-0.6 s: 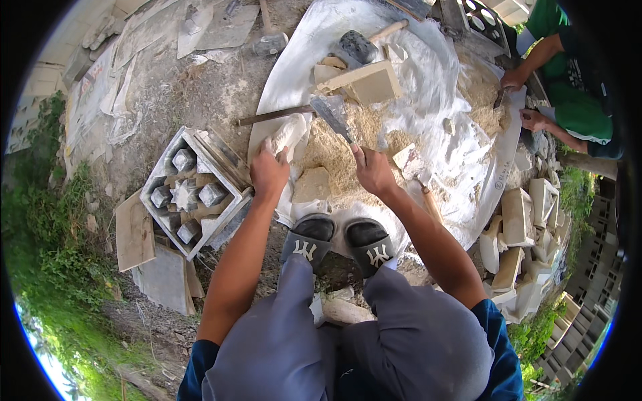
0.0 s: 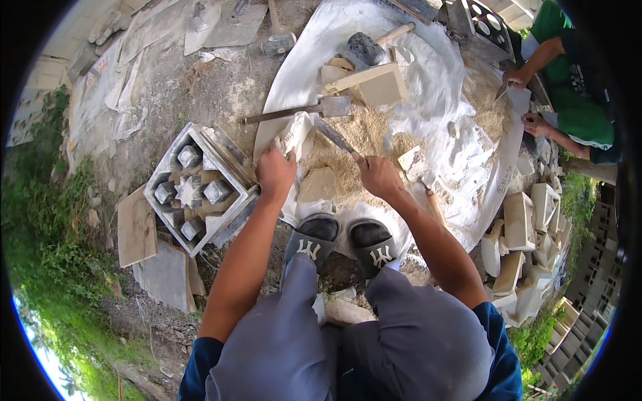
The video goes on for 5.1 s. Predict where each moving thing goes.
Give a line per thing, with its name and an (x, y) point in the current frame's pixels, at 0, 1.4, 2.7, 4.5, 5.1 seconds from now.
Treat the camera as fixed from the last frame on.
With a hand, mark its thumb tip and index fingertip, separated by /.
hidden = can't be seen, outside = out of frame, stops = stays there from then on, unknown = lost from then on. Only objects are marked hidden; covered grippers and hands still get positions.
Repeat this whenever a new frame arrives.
flat metal scraper blade: (337, 137) (359, 133) (369, 147) (347, 143) (359, 149)
right hand: (356, 153)/(367, 170) (377, 158)/(383, 173) (382, 172)/(387, 186) (365, 163)/(373, 172) (372, 174)/(378, 179)

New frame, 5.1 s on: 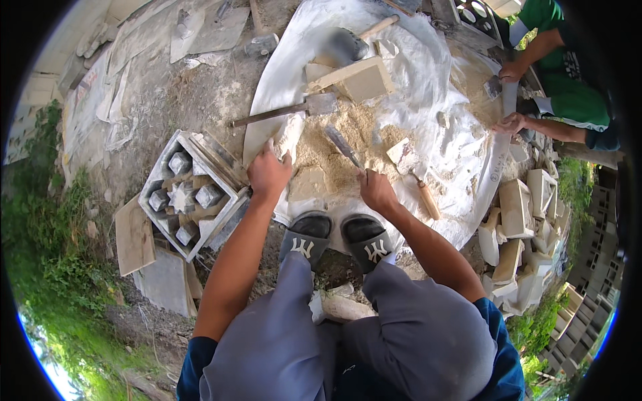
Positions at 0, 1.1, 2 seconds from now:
flat metal scraper blade: (343, 146) (350, 149) (360, 129)
right hand: (357, 170)/(364, 174) (364, 168)/(370, 183) (368, 164)/(375, 175)

